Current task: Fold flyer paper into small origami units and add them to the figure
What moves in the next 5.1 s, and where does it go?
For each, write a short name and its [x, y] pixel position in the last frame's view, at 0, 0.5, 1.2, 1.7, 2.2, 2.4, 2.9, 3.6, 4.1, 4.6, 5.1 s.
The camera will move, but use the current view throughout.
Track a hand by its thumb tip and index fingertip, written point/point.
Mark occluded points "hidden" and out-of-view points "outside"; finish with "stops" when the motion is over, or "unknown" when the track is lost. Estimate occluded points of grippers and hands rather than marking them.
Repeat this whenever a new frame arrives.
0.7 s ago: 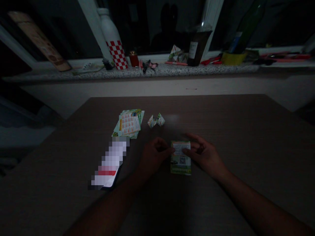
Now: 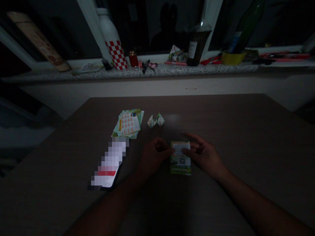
green and white folded flyer paper: [181, 158] [181, 158] [181, 158] [181, 158] [180, 158] [178, 156] [175, 156] stops
left hand: [175, 150]/[167, 149] [174, 149]/[167, 149] [175, 150]/[167, 149] [174, 150]/[167, 149] [173, 148]/[164, 147] [171, 147]/[163, 147] [167, 148]/[162, 148] [167, 148]/[162, 148] stops
right hand: [183, 149]/[184, 135] [183, 150]/[185, 135] [183, 150]/[184, 135] [184, 150]/[185, 135] [183, 149]/[184, 137] [183, 148]/[185, 134] [183, 150]/[181, 138] [186, 156]/[180, 143] [186, 155]/[182, 138] [183, 159]/[180, 147] [186, 170]/[181, 141]

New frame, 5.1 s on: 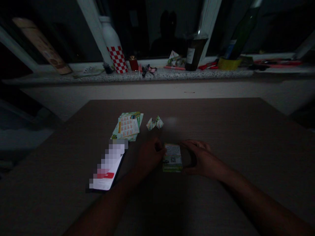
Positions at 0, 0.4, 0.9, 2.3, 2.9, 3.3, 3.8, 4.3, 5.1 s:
green and white folded flyer paper: [172, 158] [174, 145] [179, 158] [181, 166] [177, 160] [180, 163] [181, 162] [180, 158] [180, 159]
left hand: [164, 149]/[161, 150] [165, 145]/[163, 144] [182, 172]/[183, 175] [178, 156]/[174, 156] [161, 145]/[159, 147] [175, 152]/[172, 153] [176, 154]/[175, 149] [175, 157]/[175, 160] [174, 156]/[174, 157]
right hand: [184, 173]/[180, 143] [186, 149]/[183, 140] [185, 156]/[185, 152] [182, 156]/[181, 160] [187, 154]/[194, 163] [184, 155]/[189, 162] [185, 154]/[193, 162] [196, 141]/[201, 146] [187, 151]/[186, 149]

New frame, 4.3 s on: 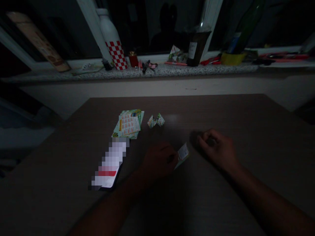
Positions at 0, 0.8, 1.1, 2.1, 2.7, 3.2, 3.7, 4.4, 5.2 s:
left hand: [178, 155]/[177, 157] [176, 153]/[176, 155] [183, 158]/[183, 158] [174, 147]/[172, 148] [177, 146]/[178, 151] [182, 155]/[179, 156] [182, 156]/[179, 154] [180, 154]/[181, 157] [181, 155]/[181, 157]
right hand: [199, 138]/[204, 143] [189, 148]/[189, 146] [189, 155]/[190, 156] [187, 157]/[188, 157] [184, 156]/[183, 154] [185, 159]/[186, 146] [188, 154]/[188, 152] [188, 154]/[190, 153] [188, 153]/[190, 154]

